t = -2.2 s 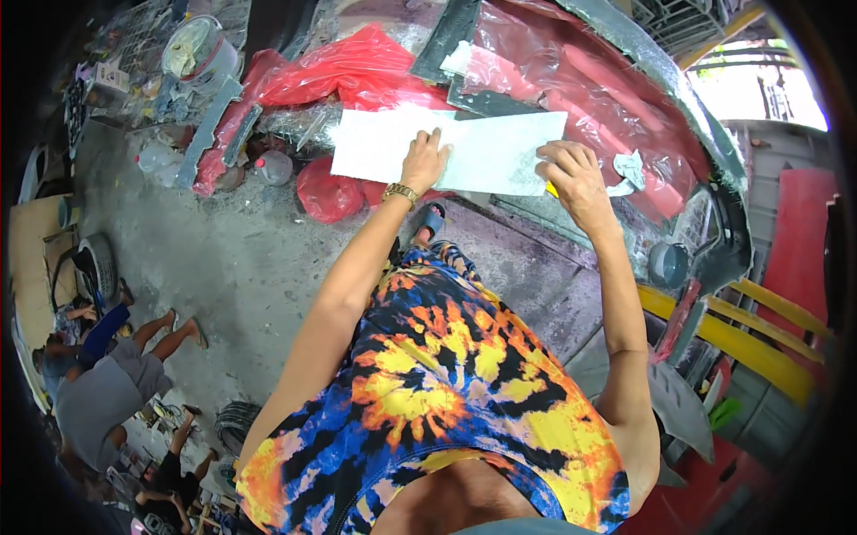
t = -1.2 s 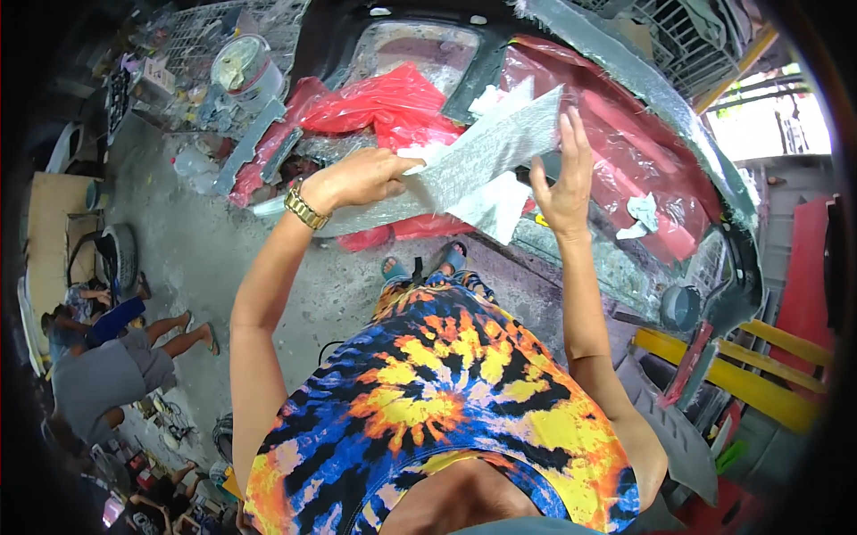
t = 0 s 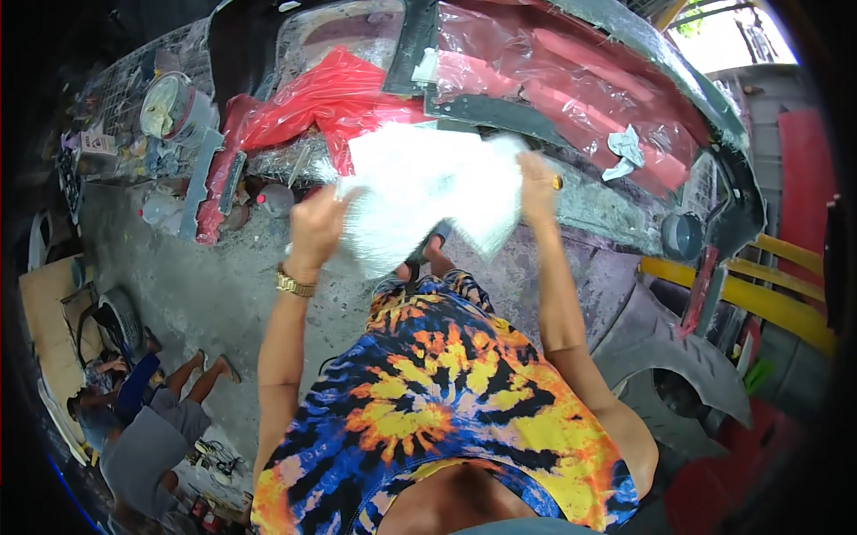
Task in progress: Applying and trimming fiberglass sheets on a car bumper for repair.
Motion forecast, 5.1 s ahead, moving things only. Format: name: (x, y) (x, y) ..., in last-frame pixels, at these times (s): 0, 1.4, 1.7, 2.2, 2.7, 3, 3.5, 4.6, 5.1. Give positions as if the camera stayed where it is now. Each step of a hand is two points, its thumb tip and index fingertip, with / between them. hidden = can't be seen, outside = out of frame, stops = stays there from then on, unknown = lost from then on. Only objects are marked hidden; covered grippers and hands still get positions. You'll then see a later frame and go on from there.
white fiberglass mat strip: (426, 194) (383, 147) (319, 183) (236, 271) (202, 240) (202, 246) (191, 226) (203, 170) (180, 226)
frayed white fiberglass mat piece: hidden hidden hidden hidden hidden hidden hidden (253, 109) (434, 83)
left hand: (345, 196)/(337, 198) (341, 168)/(342, 163) (285, 193)/(290, 175) (215, 258)/(208, 246) (196, 240)/(221, 248) (180, 253)/(198, 244) (197, 226)/(204, 221) (226, 181)/(240, 184) (176, 215)/(189, 206)
right hand: (528, 165)/(521, 165) (435, 65)/(440, 83) (328, 117)/(334, 124) (210, 242)/(213, 235) (199, 239)/(203, 238) (194, 223)/(195, 226) (196, 212)/(200, 207) (237, 177)/(243, 168) (372, 112)/(379, 104)

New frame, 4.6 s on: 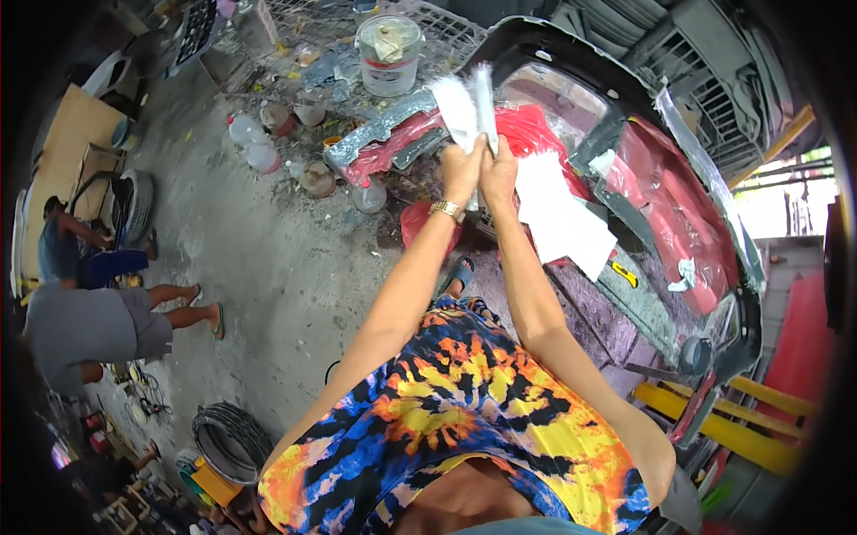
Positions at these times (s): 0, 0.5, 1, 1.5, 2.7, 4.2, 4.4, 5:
white fiberglass mat strip: (458, 114) (401, 134) (542, 174) (500, 179) (397, 155) (383, 139) (386, 134) (387, 131)
frayed white fiberglass mat piece: (486, 107) (611, 178) (594, 220) (558, 201) stops
left hand: (479, 138)/(476, 149) (410, 122)/(425, 128) (558, 193)/(535, 165) (466, 180)/(458, 183) (352, 183)/(351, 188) (341, 164)/(340, 170) (343, 156)/(341, 163) (341, 154)/(339, 160)
right hand: (485, 143)/(490, 141) (609, 174)/(609, 172) (619, 229)/(617, 224) (541, 173)/(539, 168) (448, 140)/(451, 139) (431, 111)/(434, 110) (431, 107)/(435, 105) (433, 106)/(435, 99)

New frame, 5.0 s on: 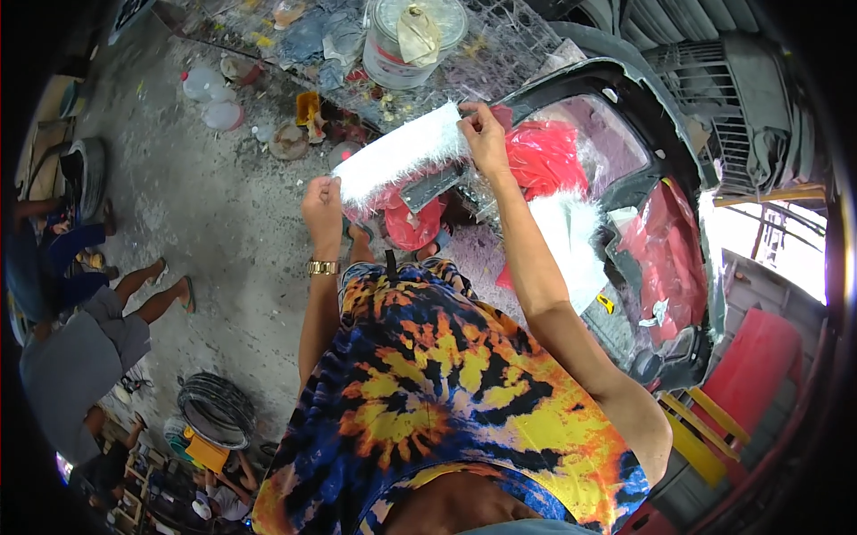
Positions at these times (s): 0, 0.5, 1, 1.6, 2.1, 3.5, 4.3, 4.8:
white fiberglass mat strip: (400, 156) (411, 166) (402, 150) (396, 154) (401, 150) (494, 151) stops
frayed white fiberglass mat piece: (569, 238) (569, 238) (569, 238) (569, 238) (569, 238) (569, 238) (563, 228) (509, 243)
left hand: (337, 180)/(333, 185) (342, 203)/(339, 209) (340, 178)/(332, 183) (340, 176)/(328, 174) (393, 207)/(380, 169) (402, 241)/(405, 226) (516, 281)/(517, 266) (510, 234)/(510, 217)
right hand: (462, 123)/(465, 112) (467, 139)/(469, 137) (465, 123)/(469, 120) (469, 123)/(472, 119) (410, 197)/(406, 160) (433, 256)/(434, 228) (589, 229)/(599, 215) (535, 238)/(530, 233)

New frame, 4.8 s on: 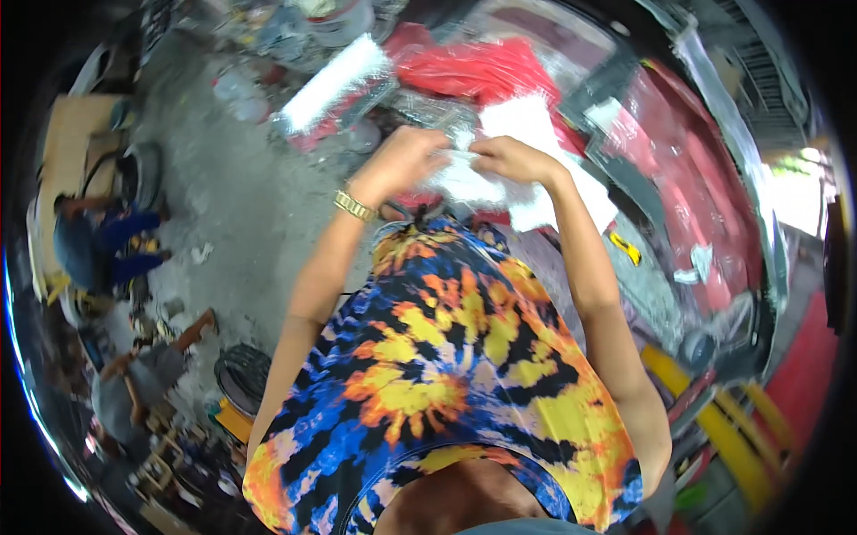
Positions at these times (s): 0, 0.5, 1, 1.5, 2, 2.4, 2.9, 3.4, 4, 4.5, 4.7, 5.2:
frayed white fiberglass mat piece: (462, 177) (464, 185) (463, 186) (432, 176) (382, 185) (389, 174) (499, 219) (500, 209) (393, 184) (272, 219) (263, 242) (274, 259)
left hand: (452, 165)/(448, 148) (449, 169)/(440, 163) (467, 166)/(450, 163) (437, 157)/(430, 157) (378, 154)/(373, 160) (350, 136)/(343, 141) (336, 76)/(335, 69) (321, 69)/(315, 78) (304, 162)/(309, 162) (269, 206)/(272, 214) (254, 222)/(258, 230) (276, 221)/(278, 227)
right hand: (485, 166)/(483, 163) (468, 163)/(472, 167) (475, 164)/(483, 165) (455, 148)/(450, 146) (374, 138)/(378, 151) (391, 130)/(396, 141) (526, 192)/(524, 201) (528, 188)/(529, 201) (388, 157)/(396, 169) (352, 148)/(350, 150) (339, 166)/(339, 163) (274, 211)/(280, 212)

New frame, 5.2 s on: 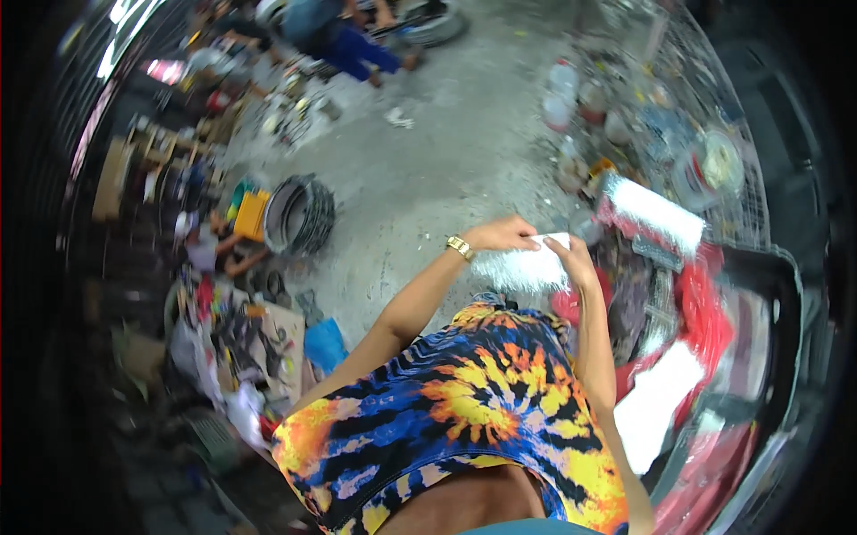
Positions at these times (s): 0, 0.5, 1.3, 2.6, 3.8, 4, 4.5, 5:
frayed white fiberglass mat piece: (522, 265) (528, 258) (522, 290) hidden hidden hidden hidden hidden
yellow utility knife: (635, 491) (635, 491) (635, 491) (635, 491) (477, 418) (456, 317) (481, 192) (492, 176)
left hand: (538, 245)/(528, 246) (544, 230)/(539, 231) (550, 272)/(557, 267) (644, 307)/(647, 305) (472, 153)/(466, 157) (488, 139)/(480, 141) (497, 103)/(490, 99) (485, 123)/(486, 119)
right hand: (545, 240)/(543, 244) (554, 221)/(552, 229) (624, 402)/(614, 400) (656, 425)/(661, 425) (498, 431)/(501, 439) (479, 330)/(487, 339) (512, 197)/(519, 203) (542, 189)/(542, 185)

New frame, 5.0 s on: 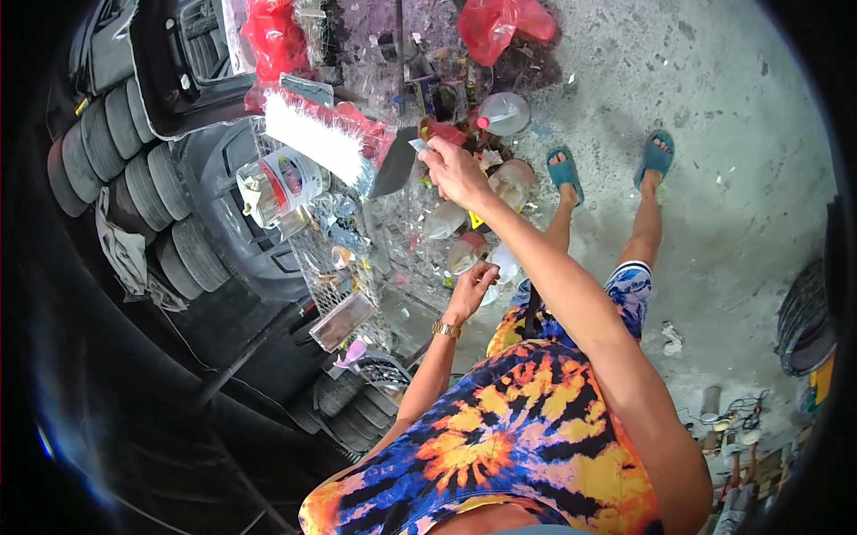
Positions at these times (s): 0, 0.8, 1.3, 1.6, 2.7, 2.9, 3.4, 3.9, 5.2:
yellow utility knife: (462, 198) (462, 207) (459, 208) (459, 177) (441, 235) (435, 240) (469, 223) (455, 223) (485, 221)
left hand: (496, 270)/(498, 272) (486, 282)/(488, 283) (487, 285)/(489, 285) (489, 291)/(491, 291) (362, 212)/(363, 201) (367, 249)/(368, 241) (464, 294)/(468, 296) (475, 280)/(481, 281) (476, 279)/(483, 278)
right hand: (424, 153)/(429, 159) (422, 149)/(428, 159) (419, 158)/(428, 162) (436, 147)/(443, 147) (414, 184)/(417, 197) (415, 183)/(412, 197) (459, 180)/(465, 178) (439, 177)/(452, 185) (477, 183)/(493, 175)

